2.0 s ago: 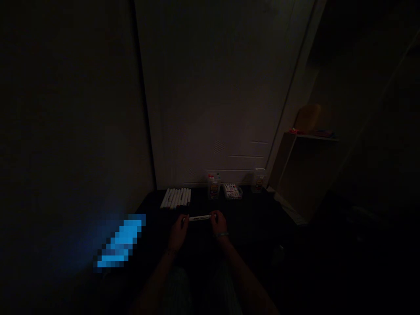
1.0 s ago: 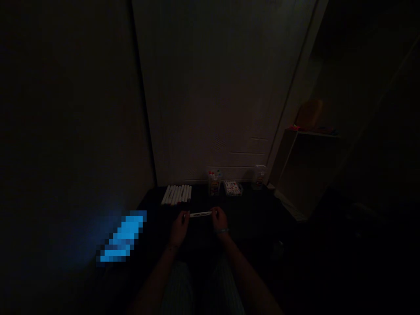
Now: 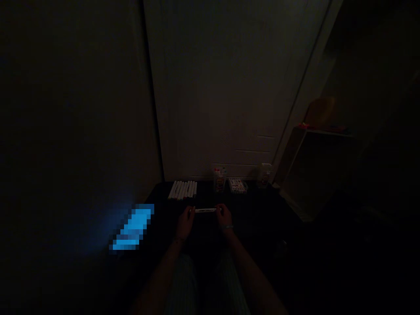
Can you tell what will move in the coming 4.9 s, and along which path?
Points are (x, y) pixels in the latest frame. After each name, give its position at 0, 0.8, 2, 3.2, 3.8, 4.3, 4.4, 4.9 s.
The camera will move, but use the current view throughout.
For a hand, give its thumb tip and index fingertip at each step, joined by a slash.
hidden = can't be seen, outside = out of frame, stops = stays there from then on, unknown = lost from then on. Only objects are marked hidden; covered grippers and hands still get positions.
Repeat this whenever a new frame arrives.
left hand: (195, 211)/(196, 213) (193, 208)/(196, 213) (193, 210)/(194, 211) (194, 209)/(194, 220) (186, 207)/(192, 219) (192, 207)/(193, 215) stops

